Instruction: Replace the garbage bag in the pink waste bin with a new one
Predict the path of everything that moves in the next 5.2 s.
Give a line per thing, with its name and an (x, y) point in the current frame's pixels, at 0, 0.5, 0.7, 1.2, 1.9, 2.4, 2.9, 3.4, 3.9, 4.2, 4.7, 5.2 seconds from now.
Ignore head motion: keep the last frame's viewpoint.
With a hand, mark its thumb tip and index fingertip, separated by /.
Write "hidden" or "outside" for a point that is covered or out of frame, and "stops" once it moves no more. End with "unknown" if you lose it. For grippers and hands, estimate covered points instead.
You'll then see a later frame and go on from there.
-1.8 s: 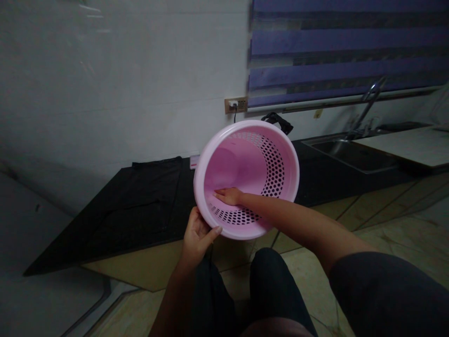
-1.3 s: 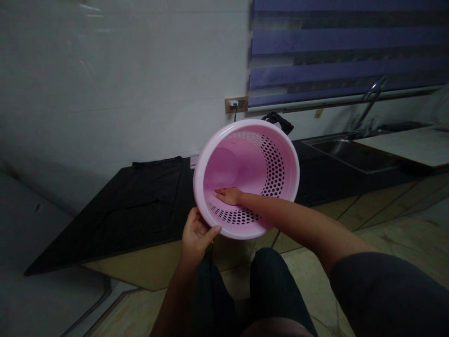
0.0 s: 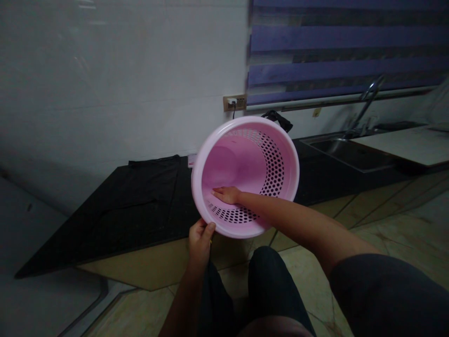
left hand: (213, 221)/(214, 215) (212, 219)/(214, 221) (209, 219)/(211, 220) (207, 216)/(215, 215) (210, 219)/(215, 211) (223, 224)/(219, 213) (218, 221)/(216, 214) stops

